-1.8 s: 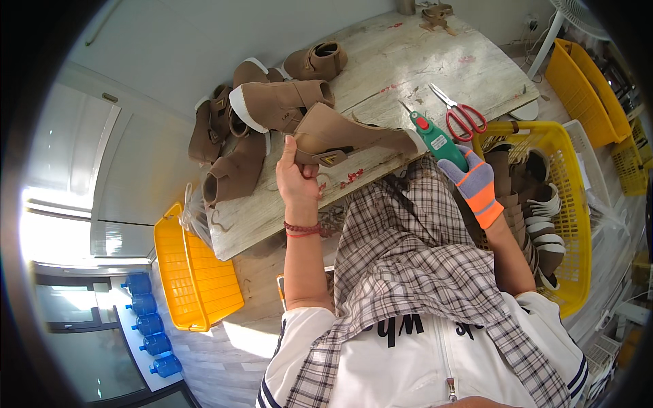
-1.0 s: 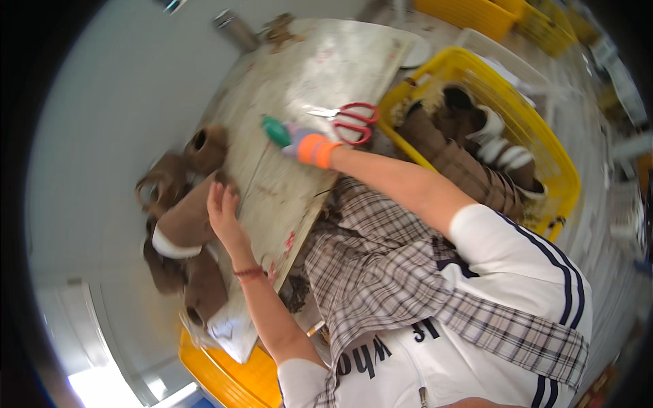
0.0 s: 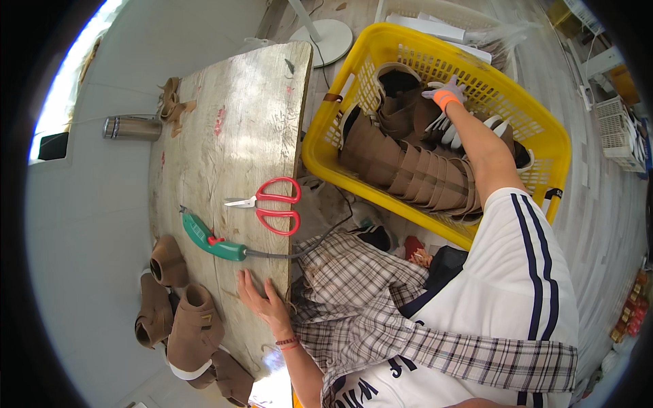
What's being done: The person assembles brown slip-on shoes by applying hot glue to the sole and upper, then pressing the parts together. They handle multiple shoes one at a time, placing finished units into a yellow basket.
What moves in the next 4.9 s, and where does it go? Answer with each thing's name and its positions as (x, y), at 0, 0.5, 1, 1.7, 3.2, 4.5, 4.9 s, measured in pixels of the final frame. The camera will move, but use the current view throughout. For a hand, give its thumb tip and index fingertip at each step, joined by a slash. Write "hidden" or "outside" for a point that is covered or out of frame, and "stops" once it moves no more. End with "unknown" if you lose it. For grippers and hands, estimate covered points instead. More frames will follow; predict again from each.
green electric cutter: (209, 241) (209, 241) (209, 241) (209, 241) (247, 215) (283, 278) (274, 269)
tall stack of brown shoe uppers: (426, 117) (439, 120) (432, 111) (317, 231) (231, 295) stops
left hand: (266, 280)/(246, 271) (272, 279)/(251, 270) (271, 267)/(253, 260) (275, 281)/(279, 264) (277, 327)/(269, 323) (290, 314)/(280, 308) (295, 307)/(288, 302)
right hand: (425, 91)/(454, 77) (462, 122)/(465, 103) (485, 122)/(485, 99) (305, 185)/(262, 168) (257, 232)/(254, 211) (306, 299)/(294, 270) (299, 287)/(290, 264)

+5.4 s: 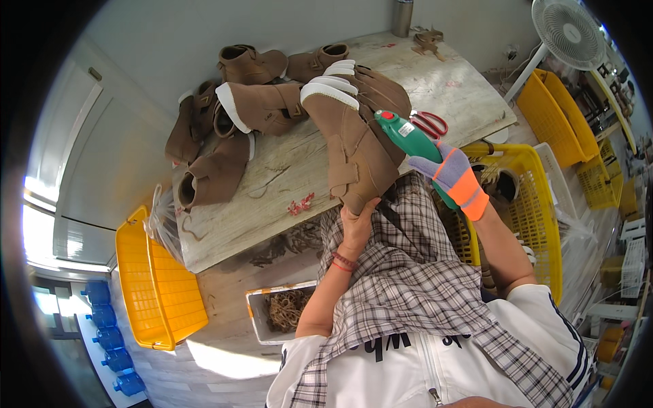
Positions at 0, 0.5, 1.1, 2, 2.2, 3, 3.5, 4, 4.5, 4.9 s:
green electric cutter: (410, 139) (417, 172) (402, 190) (395, 182) (390, 186) (388, 184) (418, 158) (434, 147) (436, 119) (442, 122)
tall stack of brown shoe uppers: (357, 131) (347, 131) (335, 150) (327, 151) stops
brown shoe upper: hidden hidden hidden (208, 230) (198, 234) (167, 169) (282, 32) (295, 21) (346, 45) (346, 59)
brown shoe upper: hidden hidden hidden (258, 184) (249, 186) (227, 136) (344, 51) (390, 95) stops
left hand: (377, 200)/(375, 192) (356, 189)/(346, 178) (318, 210)/(310, 194) (201, 259)/(196, 247) (201, 259)/(190, 252) (148, 206)/(146, 190) (257, 30)/(254, 26) (289, 28)/(284, 21) (354, 101)/(346, 84) (361, 120)/(357, 109)
right hand: (410, 162)/(420, 157) (421, 197)/(428, 179) (408, 217)/(416, 192) (401, 206)/(406, 186) (396, 210)/(402, 188) (395, 210)/(400, 188) (419, 186)/(427, 168) (431, 174)/(437, 158) (428, 153)/(438, 132) (435, 160)/(442, 137)

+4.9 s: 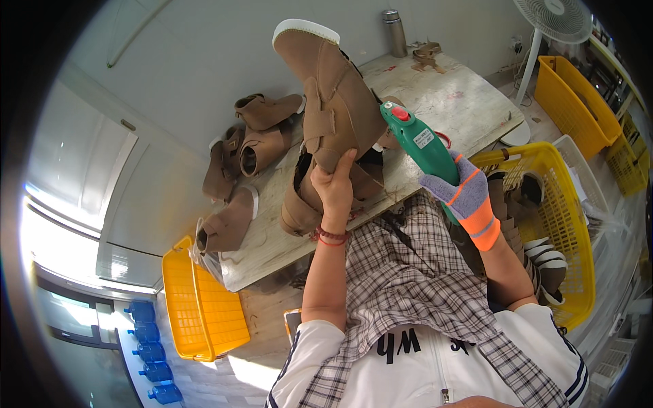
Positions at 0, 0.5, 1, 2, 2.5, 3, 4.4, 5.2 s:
green electric cutter: (422, 143) (429, 132) (438, 125) (435, 178) (413, 200) (407, 201) (397, 171) (424, 178)
tall stack of brown shoe uppers: (311, 194) (311, 194) (311, 194) (336, 175) (343, 175) (341, 182) (351, 189) (350, 183)
brown shoe upper: (332, 100) (350, 103) (365, 113) (286, 126) stops
left hand: (352, 153)/(347, 145) (367, 168)/(365, 164) (371, 180)/(370, 178) (313, 220)/(309, 209) (344, 220)/(335, 207) (352, 229)/(348, 223) (372, 241)/(370, 236) (343, 230)/(338, 210)
right hand: (420, 181)/(431, 156) (425, 170)/(434, 155) (435, 159)/(440, 147) (436, 203)/(442, 192) (415, 226)/(425, 204) (410, 228)/(421, 205) (400, 196)/(414, 188) (424, 203)/(439, 180)

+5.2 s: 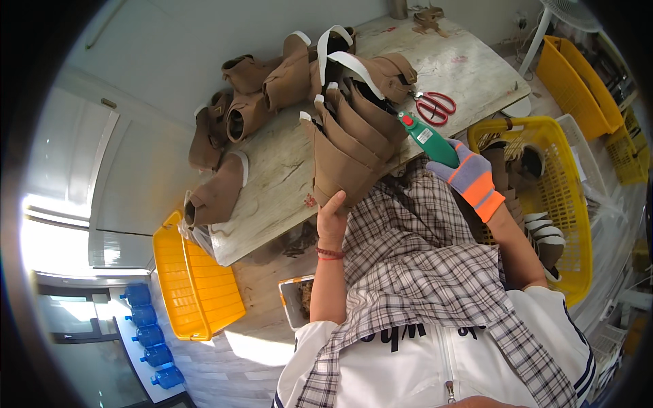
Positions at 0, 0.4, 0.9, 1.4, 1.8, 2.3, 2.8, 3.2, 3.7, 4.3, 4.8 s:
green electric cutter: (431, 141) (441, 145) (420, 157) (414, 166) (424, 168) (438, 173) (435, 163) (429, 174) (423, 193) (424, 191) (421, 176)
tall stack of brown shoe uppers: (352, 143) (286, 151) (235, 186) (195, 175) (251, 71) (266, 71) stops
brown shoe upper: hidden (329, 106) (314, 159) (314, 159) (314, 159) (331, 145) (291, 143) (305, 195) (324, 176) (332, 168) (347, 164)
left hand: (341, 195)/(335, 173) (247, 194)/(251, 173) (199, 235)/(197, 227) (170, 222)/(167, 205) (235, 110)/(241, 111) (316, 98)/(324, 105) (249, 151)/(254, 140) (320, 213)/(314, 199) (366, 221)/(366, 211) (363, 222)/(371, 206) (371, 225)/(382, 201)
right hand: (430, 167)/(446, 144) (438, 171)/(451, 149) (422, 186)/(432, 160) (418, 195)/(426, 166) (424, 196)/(435, 168) (436, 199)/(448, 175) (436, 194)/(446, 166) (432, 206)/(439, 175) (428, 227)/(431, 188) (430, 226)/(435, 185) (426, 213)/(434, 178)

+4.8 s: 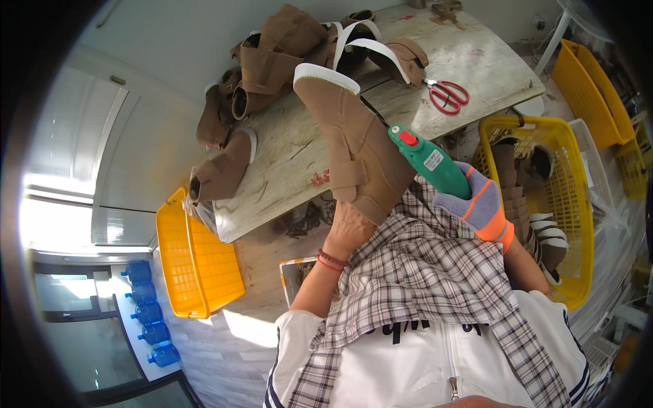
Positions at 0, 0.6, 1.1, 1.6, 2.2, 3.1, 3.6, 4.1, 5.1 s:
green electric cutter: (431, 163) (429, 152) (464, 136) (478, 78) (460, 67) (455, 64) stops
brown shoe upper: (355, 146) (369, 158) (336, 119) (313, 6) (408, 12) stops
short stack of brown shoe uppers: (549, 238) (549, 238) (549, 238) (549, 238) (549, 238) (553, 247) (555, 252) (554, 258) (472, 124)
left hand: (376, 210)/(389, 186) (385, 222)/(395, 198) (360, 183)/(369, 174) (324, 41)/(304, 23) (327, 65)/(319, 50) (333, 138)/(324, 124) (331, 136)/(323, 125) (335, 135)/(329, 126) (378, 152)/(409, 152)
right hand: (433, 202)/(443, 166) (432, 189)/(441, 160) (459, 159)/(467, 145) (473, 93)/(487, 77) (474, 106)/(476, 94) (540, 235)/(539, 214) (547, 280)/(554, 260) (554, 271)/(552, 270) (550, 133)/(548, 109)

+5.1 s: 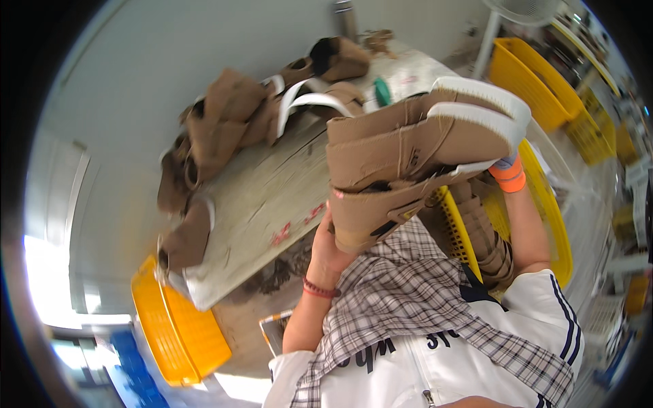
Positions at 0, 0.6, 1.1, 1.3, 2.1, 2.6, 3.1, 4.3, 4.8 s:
green electric cutter: (383, 92) (383, 92) (383, 92) (383, 92) (384, 97) (389, 90) (442, 117) (354, 165) (339, 181)
short stack of brown shoe uppers: (413, 158) (277, 219) (283, 224) (288, 218) (277, 206) (276, 208) (274, 194) (217, 172) (232, 197)
brown shoe upper: hidden hidden hidden hidden hidden hidden (305, 146) (300, 60) (300, 60)
left hand: (327, 205)/(358, 199) (229, 277)/(214, 262) (270, 272)/(253, 265) (277, 273)/(278, 260) (288, 246)/(281, 234) (284, 254)/(275, 236) (301, 261)/(291, 249) (204, 216)/(196, 194) (248, 235)/(236, 214)
right hand: (495, 142)/(489, 119) (314, 104)/(304, 104) (316, 188)/(318, 174) (299, 231)/(294, 217) (390, 120)/(399, 108) (395, 108)/(400, 95) (445, 137)/(449, 134) (367, 196)/(371, 165) (352, 213)/(355, 180)

